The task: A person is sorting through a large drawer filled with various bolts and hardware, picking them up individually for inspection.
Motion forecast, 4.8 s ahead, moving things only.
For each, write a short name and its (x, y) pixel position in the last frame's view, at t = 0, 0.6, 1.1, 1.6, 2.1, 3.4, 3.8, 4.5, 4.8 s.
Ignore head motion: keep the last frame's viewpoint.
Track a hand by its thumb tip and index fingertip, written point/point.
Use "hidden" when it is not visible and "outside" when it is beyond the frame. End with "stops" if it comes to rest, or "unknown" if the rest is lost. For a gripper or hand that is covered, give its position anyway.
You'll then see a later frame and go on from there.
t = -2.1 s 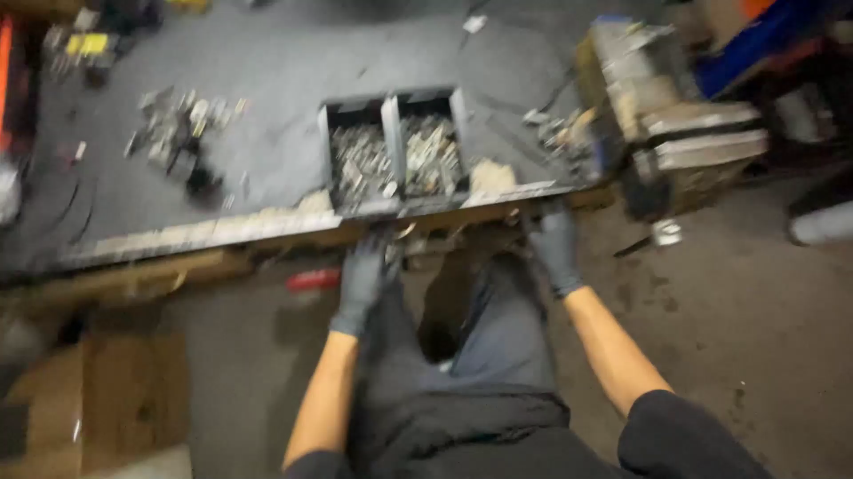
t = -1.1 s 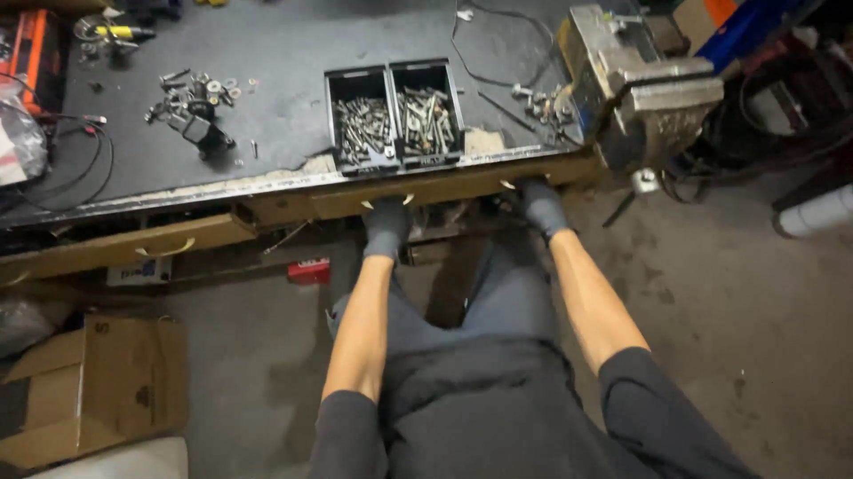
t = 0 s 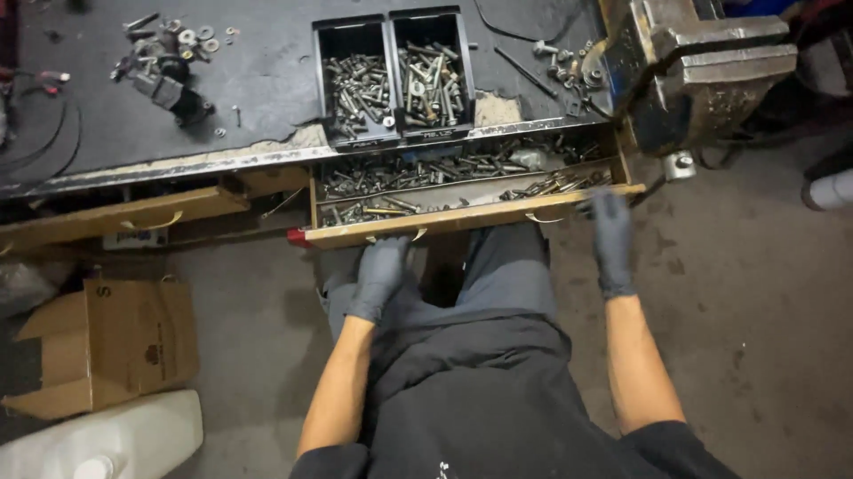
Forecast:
wooden drawer of bolts: (469, 190) (465, 188) (473, 197) (472, 210) (472, 209) (472, 222) stops
left hand: (411, 252)/(408, 246) (421, 247)/(417, 251) (410, 275)/(412, 282) (421, 281)/(422, 274) (424, 291)/(416, 269) (415, 243)/(413, 222) (409, 242)/(410, 225) (388, 271)/(373, 265) (408, 318)/(396, 301)
right hand: (594, 190)/(599, 187) (577, 176)/(584, 175) (549, 215)/(554, 230) (501, 237)/(507, 238) (478, 279)/(485, 256) (496, 193)/(497, 200) (494, 199)/(493, 205) (508, 222)/(510, 224) (503, 283)/(510, 271)

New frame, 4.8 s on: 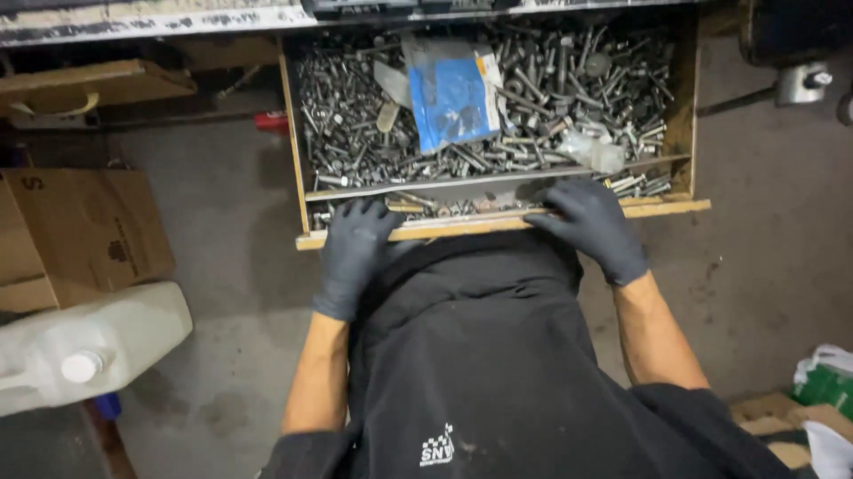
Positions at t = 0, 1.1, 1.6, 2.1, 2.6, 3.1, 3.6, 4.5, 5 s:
steel bolt with washer: hidden hidden hidden hidden hidden (611, 201) (602, 226) (558, 192) hidden
left hand: (410, 246)/(397, 226) (458, 217)/(452, 210) (541, 196)/(542, 190) (536, 202)/(538, 187) (576, 199)/(574, 187) (630, 210)/(642, 180) (599, 231)/(606, 204) (535, 198)/(535, 185) (396, 209)/(409, 185)
right hand: (527, 215)/(538, 201) (578, 197)/(584, 186) (624, 168)/(625, 158) (569, 191)/(576, 191) (578, 189)/(578, 180) (597, 218)/(621, 188) (581, 248)/(603, 214) (592, 182)/(600, 161) (638, 147)/(641, 119)

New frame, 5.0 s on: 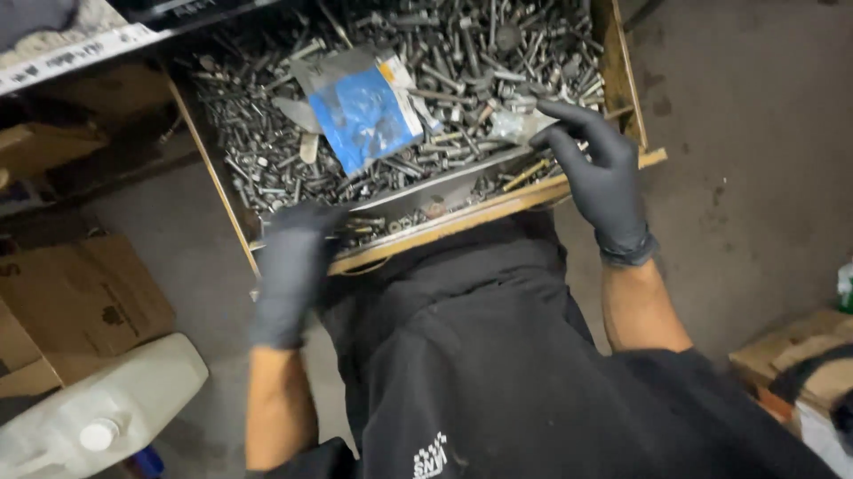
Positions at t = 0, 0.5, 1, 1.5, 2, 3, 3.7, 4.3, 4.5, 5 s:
short gray bolt: hidden hidden (496, 231) (490, 284) hidden hidden hidden hidden hidden hidden
left hand: (341, 239)/(348, 212) (480, 186)/(475, 188) (489, 249)/(494, 239) (490, 304)/(480, 289) (182, 11)/outside (489, 187)/(484, 173) (503, 241)/(498, 232) outside (299, 10)/outside (499, 178)/(497, 180)
right hand: (547, 131)/(540, 104) (565, 138)/(556, 116) (498, 225)/(498, 197) (487, 285)/(486, 277) (504, 196)/(494, 184) (550, 154)/(544, 141) (507, 240)/(501, 215) (503, 189)/(488, 158) (560, 141)/(545, 164) (617, 123)/(606, 105)

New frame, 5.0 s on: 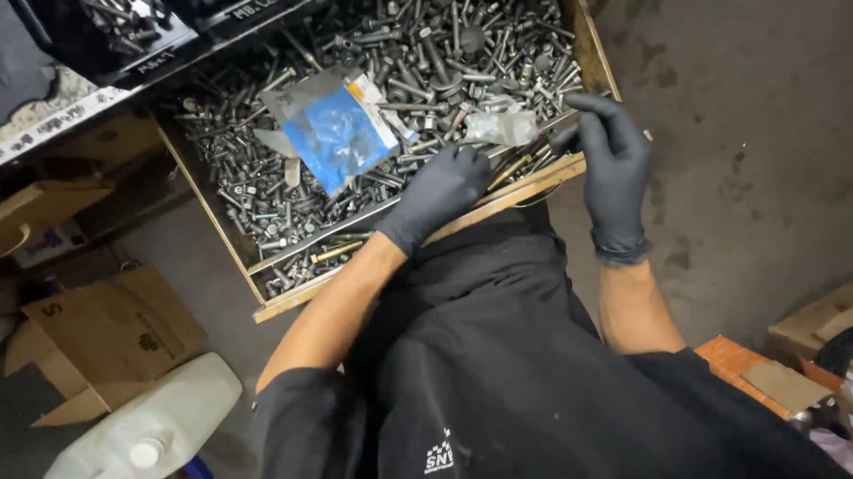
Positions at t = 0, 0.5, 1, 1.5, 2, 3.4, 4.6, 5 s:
long silver flange bolt: hidden (492, 190) (484, 239) (477, 248) (469, 235) (478, 216) hidden hidden
left hand: (482, 179)/(481, 181) (480, 204)/(475, 191) (469, 259)/(464, 242) (468, 258)/(456, 243) (473, 244)/(476, 230) (487, 226)/(487, 197) (337, 264)/(330, 248) (480, 174)/(483, 182)
right hand: (584, 114)/(570, 97) (497, 187)/(494, 160) (496, 228)/(493, 207) (488, 243)/(491, 227) (485, 252)/(494, 240) (508, 230)/(496, 245) (523, 143)/(516, 122) (571, 117)/(567, 88)

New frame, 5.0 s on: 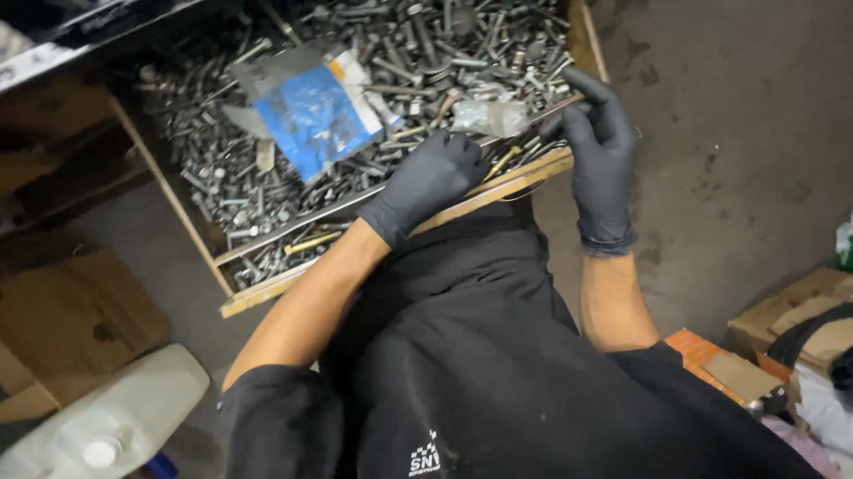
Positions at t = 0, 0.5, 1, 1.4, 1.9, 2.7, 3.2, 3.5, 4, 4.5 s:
long dark threaded stud: hidden hidden hidden hidden (450, 189) (451, 219) (454, 223) (453, 221) (446, 204) (369, 133)
left hand: (469, 162)/(472, 171) (469, 169)/(467, 173) (466, 150)/(467, 157) (484, 152)/(482, 151) (461, 193)/(456, 185) (443, 223)/(435, 202) (444, 225)/(434, 207) (461, 231)/(449, 212) (458, 214)/(459, 204) (367, 116)/(376, 126)
right hand: (569, 106)/(566, 75) (566, 107)/(557, 77) (554, 117)/(544, 90) (541, 125)/(530, 97) (477, 182)/(479, 164) (473, 231)/(502, 214) (478, 232)/(499, 221) (478, 232)/(500, 219) (470, 228)/(482, 221) (461, 216)/(450, 213)

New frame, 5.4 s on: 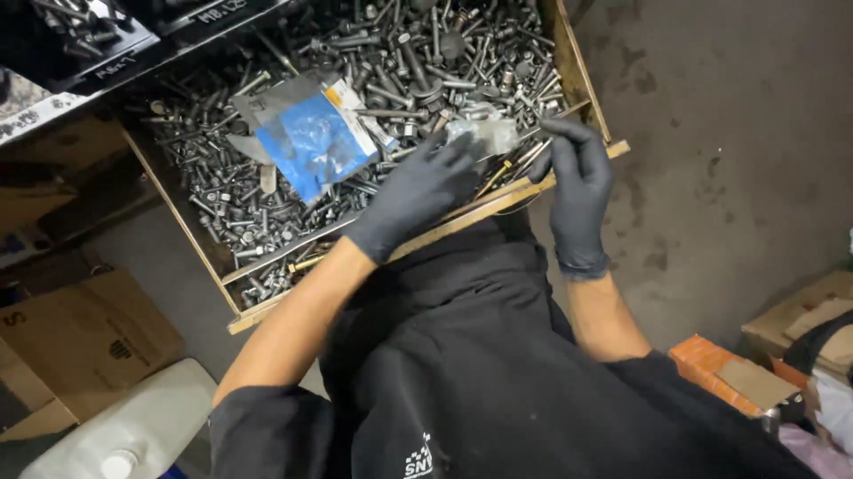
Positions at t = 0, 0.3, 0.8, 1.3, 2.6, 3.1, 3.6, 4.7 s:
left hand: (461, 197)/(469, 185) (476, 192)/(473, 186) (474, 204)/(467, 195) (364, 237)/(362, 221) (463, 230)/(459, 215) (363, 196)/(340, 180) (295, 121)/(259, 105) (475, 229)/(469, 217)
right hand: (559, 138)/(545, 124) (566, 139)/(548, 125) (477, 205)/(483, 178) (513, 168)/(502, 155) (468, 221)/(468, 201) (466, 210)/(465, 198) (538, 132)/(513, 133) (484, 219)/(490, 195)

